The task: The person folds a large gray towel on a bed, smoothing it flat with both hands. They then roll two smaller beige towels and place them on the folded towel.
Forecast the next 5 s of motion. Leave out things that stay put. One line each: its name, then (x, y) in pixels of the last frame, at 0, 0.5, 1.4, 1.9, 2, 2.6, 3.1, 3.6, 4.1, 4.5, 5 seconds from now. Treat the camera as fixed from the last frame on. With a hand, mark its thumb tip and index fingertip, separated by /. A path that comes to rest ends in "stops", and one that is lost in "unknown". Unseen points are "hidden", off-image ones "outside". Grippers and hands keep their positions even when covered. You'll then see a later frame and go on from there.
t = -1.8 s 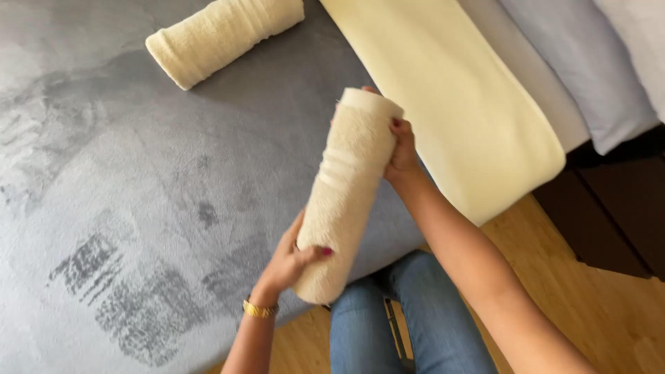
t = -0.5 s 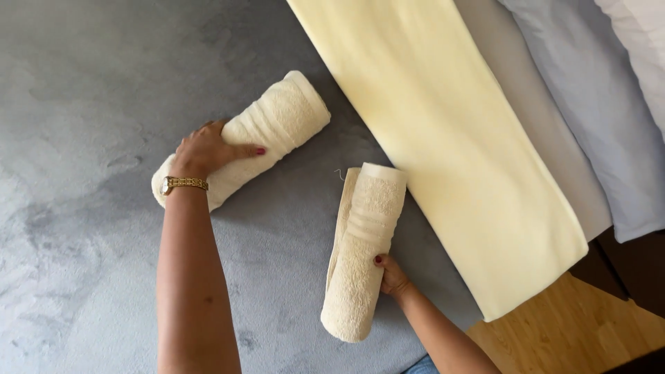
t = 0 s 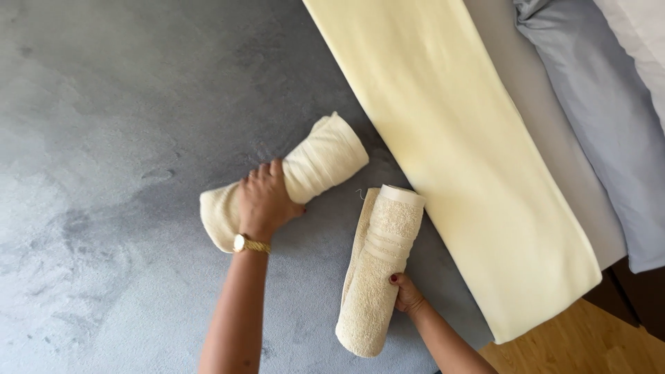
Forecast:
rolled beige towel: (380, 268) (381, 267) (379, 271) (313, 192) (311, 188) (305, 179) (295, 167) (300, 165) (317, 181) stops
rolled beige towel: (286, 182) (314, 222) (271, 148) (263, 165) (260, 165) (257, 164) (247, 159) (253, 166) stops
left hand: (304, 211)/(278, 160) (336, 238)/(304, 201) (277, 156)/(289, 132) (294, 194)/(295, 180) (282, 191)/(290, 183) (319, 176)/(291, 171) (304, 155)/(283, 152) (307, 171)/(247, 139) (346, 189)/(319, 165) (369, 288)/(351, 262) outside
right hand: (390, 278)/(374, 262) (387, 276)/(375, 260) (389, 281)/(372, 265) (322, 205)/(325, 182) (317, 205)/(311, 178) (317, 189)/(317, 168) (298, 222)/(294, 216) (380, 232)/(393, 207) (373, 250)/(386, 219) (376, 251)/(386, 219) (373, 257)/(385, 226)

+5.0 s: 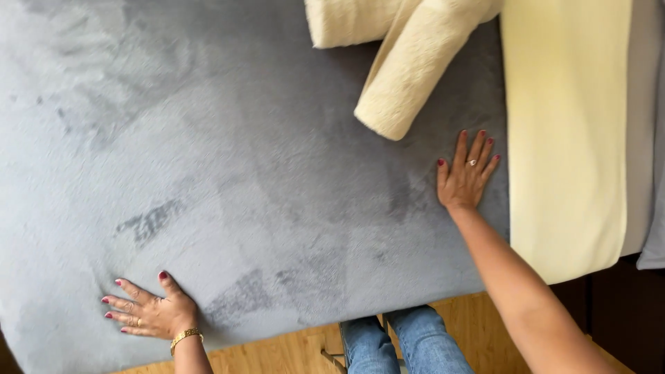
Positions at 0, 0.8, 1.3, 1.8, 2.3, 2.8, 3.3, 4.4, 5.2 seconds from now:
left hand: (162, 273)/(115, 284) (152, 277)/(112, 286) (86, 313)/(50, 321) (56, 337)/(21, 346) (56, 333)/(22, 339) (64, 346)/(32, 343) (78, 350)/(33, 347) (219, 259)/(193, 236) (48, 317)/(12, 313)
right hand: (441, 159)/(465, 133) (223, 320)/(204, 291) (197, 186)/(200, 142) (197, 186)/(194, 151) (32, 369)/outside (207, 276)/(198, 237) (274, 284)/(265, 259) (322, 363)/(312, 340) outside

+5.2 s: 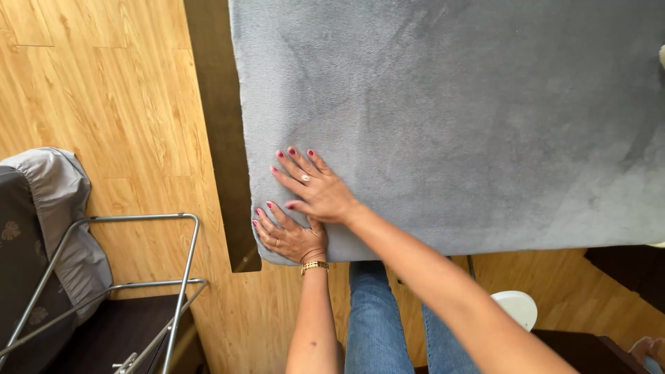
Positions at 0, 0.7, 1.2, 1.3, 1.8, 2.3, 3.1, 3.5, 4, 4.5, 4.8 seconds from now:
left hand: (313, 212)/(269, 202) (309, 213)/(271, 203) (310, 210)/(268, 203) (311, 211)/(269, 204) (320, 228)/(311, 206) (315, 238)/(307, 213) (302, 256)/(265, 220) (303, 254)/(260, 215) (294, 245)/(256, 213) (288, 239)/(255, 212) (277, 230)/(251, 213)
right hand: (283, 210)/(272, 172) (262, 154)/(264, 107) (398, 165)/(418, 133) (416, 172)/(444, 147) (391, 256)/(391, 233) (327, 244)/(335, 213) (309, 198)/(319, 171) (339, 199)/(339, 172) (274, 135)/(286, 84) (441, 103)/(475, 79) (300, 77)/(322, 28)

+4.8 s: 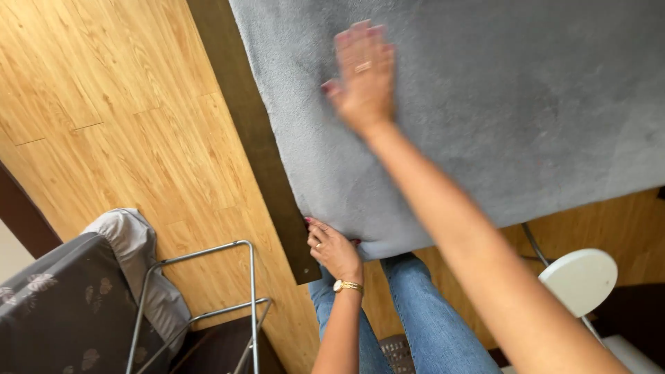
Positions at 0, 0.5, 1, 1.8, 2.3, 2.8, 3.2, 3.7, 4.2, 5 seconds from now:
left hand: (334, 233)/(308, 221) (309, 267)/(313, 266) (294, 190)/(292, 178) (380, 244)/(398, 210) (347, 275)/(386, 237) (346, 274)/(384, 236) (344, 277)/(351, 253) (490, 123)/(503, 99) (369, 9)/outside (255, 65)/(245, 8)
right hand: (327, 85)/(340, 34) (262, 231)/(264, 192) (287, 250)/(302, 220) (359, 310)/(346, 303) (506, 153)/(549, 140) (533, 168)/(575, 151) (342, 102)/(371, 65) (312, 198)/(316, 182) (358, 172)/(362, 151) (280, 111)/(281, 71)

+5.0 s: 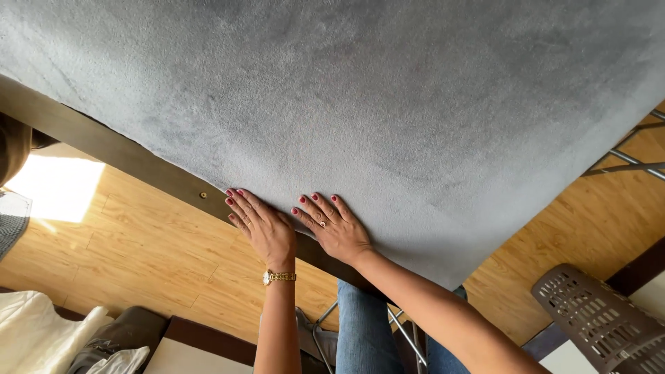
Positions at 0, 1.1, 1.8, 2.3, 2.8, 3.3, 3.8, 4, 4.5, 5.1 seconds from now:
left hand: (275, 214)/(242, 191) (282, 219)/(256, 195) (380, 268)/(348, 251) (385, 273)/(354, 250) (494, 168)/(454, 156) (604, 108)/(542, 90) (592, 138)/(539, 87) (603, 138)/(543, 87) (593, 134)/(518, 98) (575, 142)/(504, 110)
right hand: (313, 230)/(293, 210) (382, 318)/(365, 304) (475, 239)/(481, 204) (576, 142)/(626, 104) (501, 296)/(482, 288) outside (661, 106)/outside outside outside outside

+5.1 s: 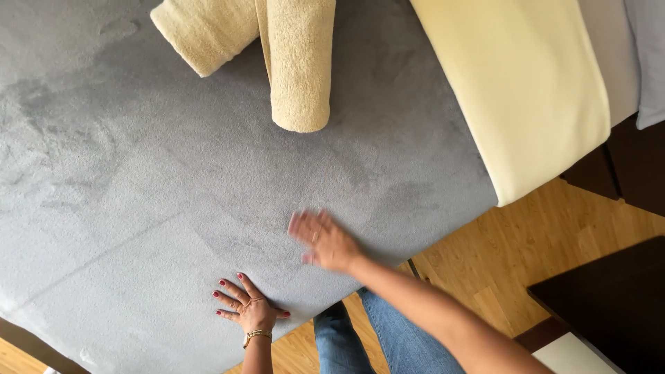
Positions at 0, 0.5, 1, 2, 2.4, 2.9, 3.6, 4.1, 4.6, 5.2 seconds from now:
left hand: (291, 314)/(236, 276) (293, 312)/(240, 274) (281, 318)/(239, 277) (177, 360)/outside outside outside (209, 337)/(179, 338) (300, 273)/(262, 260) (301, 267)/(265, 257) (285, 287)/(264, 262)
right hand: (298, 258)/(290, 225) (380, 128)/(402, 98) (249, 298)/(241, 273) (262, 296)/(259, 275) outside (288, 250)/(296, 229) (293, 305)/(300, 275) (331, 271)/(330, 242) (404, 168)/(428, 140) (281, 317)/(281, 310)

